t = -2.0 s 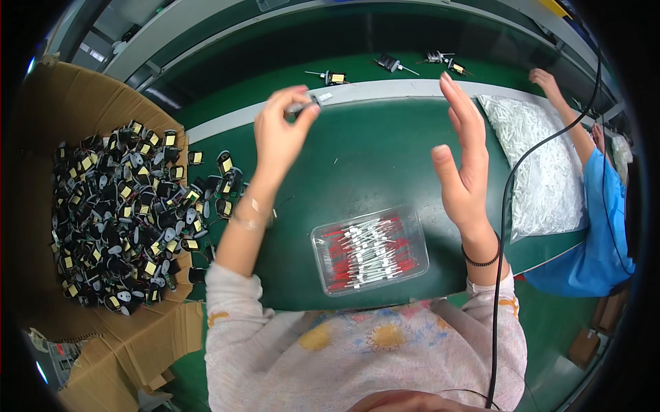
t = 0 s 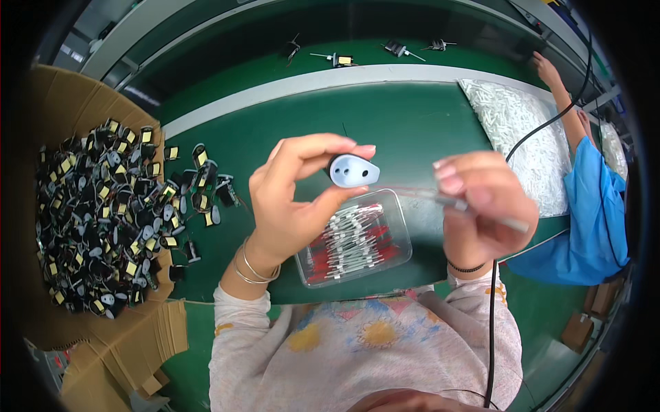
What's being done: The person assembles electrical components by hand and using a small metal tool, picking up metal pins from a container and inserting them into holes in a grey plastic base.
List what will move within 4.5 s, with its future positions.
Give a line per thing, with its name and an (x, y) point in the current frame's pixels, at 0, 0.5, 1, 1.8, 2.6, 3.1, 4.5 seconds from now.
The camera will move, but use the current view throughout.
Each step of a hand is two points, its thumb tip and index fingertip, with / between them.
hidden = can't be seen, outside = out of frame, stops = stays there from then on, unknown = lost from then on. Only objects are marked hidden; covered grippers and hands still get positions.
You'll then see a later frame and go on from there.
black component with grey base: (353, 171) (351, 171) (353, 180) (346, 175) (341, 179) (338, 177) (353, 187)
metal pin with red wires: (464, 207) (421, 220) (407, 233) (380, 227) (380, 214) (373, 220) (371, 193)
left hand: (356, 185)/(343, 146) (358, 182)/(339, 153) (354, 186)/(342, 157) (347, 180)/(336, 154) (347, 182)/(330, 156) (345, 179)/(325, 155) (363, 199)/(344, 160)
right hand: (424, 203)/(455, 191) (407, 212)/(417, 202) (407, 221)/(426, 226) (390, 230)/(396, 221) (397, 213)/(406, 204) (396, 235)/(398, 212) (397, 193)/(401, 179)

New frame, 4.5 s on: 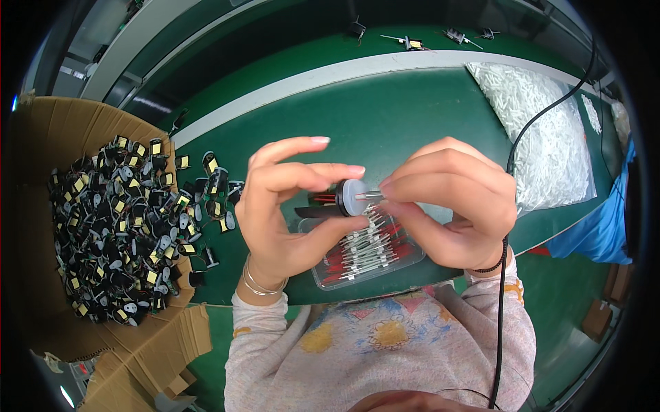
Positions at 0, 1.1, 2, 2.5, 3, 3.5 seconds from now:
black component with grey base: (349, 197) (349, 192) (275, 68) stops
metal pin with red wires: (375, 195) (373, 186) (295, 62) stops
black component with grey base: hidden hidden hidden hidden (234, 188) (288, 171)
left hand: (363, 205)/(337, 171) (360, 199)/(334, 182) (270, 77)/(266, 56) (245, 191)/(228, 196) (249, 194)/(231, 172) (308, 195)/(302, 142)
right hand: (396, 199)/(396, 187) (381, 195)/(377, 174) (412, 139)/(416, 81) (389, 180)/(382, 178) (377, 225)/(367, 219) (363, 228)/(360, 222)

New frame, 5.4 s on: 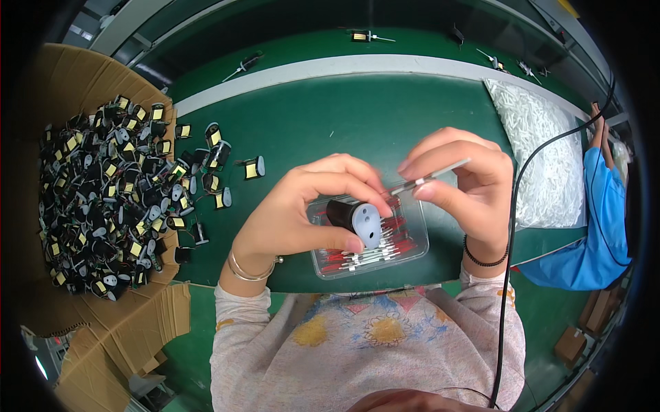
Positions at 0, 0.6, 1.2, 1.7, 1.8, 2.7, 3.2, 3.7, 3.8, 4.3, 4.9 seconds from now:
black component with grey base: (358, 220) (373, 205) (379, 204) (386, 202) (384, 203) (395, 207) (392, 196) (384, 227) (385, 220) (376, 125) (279, 45)
metal pin with red wires: (425, 179) (456, 218) (447, 249) (445, 254) (442, 255) (417, 207) (402, 194) (395, 225) (392, 204) (377, 129) (294, 37)
left hand: (364, 263)/(379, 213) (380, 214)/(365, 178) (371, 213)/(353, 184) (372, 212)/(350, 184) (371, 214)/(349, 185) (373, 234)/(347, 187) (366, 214)/(350, 189) (366, 235)/(348, 222) (368, 236)/(348, 220) (350, 141)/(341, 132) (282, 80)/(275, 61)
right hand: (412, 193)/(408, 181) (428, 225)/(447, 205) (411, 246)/(426, 229) (404, 249)/(422, 236) (403, 252)/(418, 238) (412, 213)/(424, 203) (411, 205)/(414, 190) (413, 234)/(398, 208) (406, 240)/(397, 214) (386, 140)/(377, 123) (421, 109)/(427, 75)

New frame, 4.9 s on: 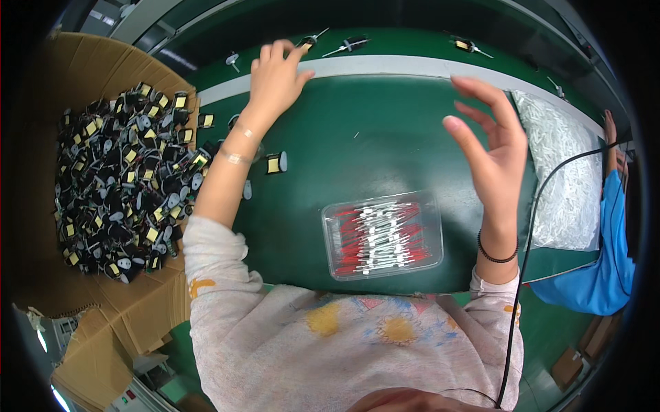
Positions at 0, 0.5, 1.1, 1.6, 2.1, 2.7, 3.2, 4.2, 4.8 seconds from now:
black component with grey base: (307, 43) (328, 59) stops
metal pin with red wires: (322, 33) hidden hidden (442, 33) stops
black component with grey base: (275, 163) (289, 162) (344, 187) (354, 206) (378, 236) (387, 223) (395, 219) stops
metal pin with red wires: hidden hidden hidden (446, 164) (440, 178) (473, 220) (461, 252) (423, 272) (426, 262)
left hand: (308, 75)/(302, 56) (293, 169)/(285, 146) (357, 171)/(356, 138) (362, 224)/(368, 166) (382, 261)/(394, 214) (393, 242)/(377, 191) (389, 228)/(375, 192) (380, 217)/(360, 190) (382, 225)/(361, 192)
right hand: (448, 119)/(456, 85) (403, 201)/(403, 198) (387, 230)/(381, 223) (450, 162)/(444, 140) (425, 190)/(425, 167) (451, 231)/(476, 206) (435, 243)/(462, 231) (405, 270)/(430, 255) (412, 258)/(433, 240)

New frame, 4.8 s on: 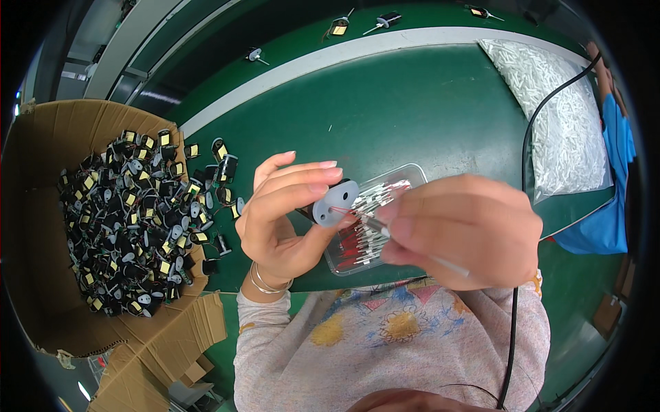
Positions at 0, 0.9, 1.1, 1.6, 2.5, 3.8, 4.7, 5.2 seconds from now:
black component with grey base: (333, 203) (340, 198) (342, 206) (325, 194) (318, 212) (256, 50) (250, 73) (250, 73)
metal pin with red wires: (402, 242) (363, 193) (360, 202) (348, 194) (357, 192) (290, 38) (281, 43) (270, 51)
black component with grey base: (220, 149) (220, 149) (220, 149) (220, 149) (220, 149) (220, 149) (225, 108) (251, 154)
left hand: (356, 212)/(317, 184) (348, 217)/(323, 193) (348, 215)/(330, 201) (343, 204)/(323, 190) (348, 206)/(332, 199) (274, 57)/(271, 50) (240, 108)/(235, 100) (281, 162)/(247, 130)
right hand: (391, 241)/(400, 217) (402, 226)/(380, 193) (400, 214)/(375, 194) (371, 197)/(362, 180) (386, 195)/(369, 177) (439, 114)/(430, 105) (411, 198)/(394, 191) (397, 208)/(387, 198)

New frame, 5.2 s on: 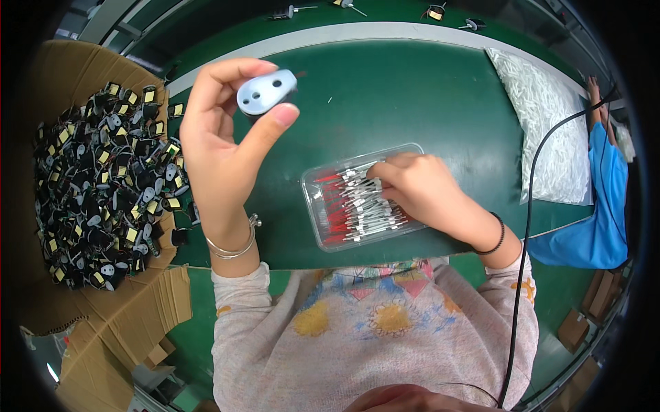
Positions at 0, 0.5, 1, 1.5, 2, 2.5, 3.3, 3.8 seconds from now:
black component with grey base: (265, 94) (316, 135) (368, 186) (375, 189) (354, 166) (369, 155) (361, 156) (356, 159)
metal pin with red wires: hidden (405, 88) (415, 103) (414, 114) (478, 108) (486, 170) (438, 207) (424, 203)
left hand: (297, 109)/(265, 69) (334, 169)/(326, 107) (368, 222)/(385, 168) (377, 235)/(391, 176) (361, 202)/(373, 150) (386, 170)/(374, 128) (370, 160)/(365, 126) (373, 168)/(359, 129)
right hand: (392, 187)/(383, 176) (404, 101)/(387, 79) (422, 107)/(411, 95) (404, 135)/(391, 122) (465, 120)/(461, 99) (461, 172)/(495, 153) (413, 195)/(449, 185) (412, 202)/(449, 197)

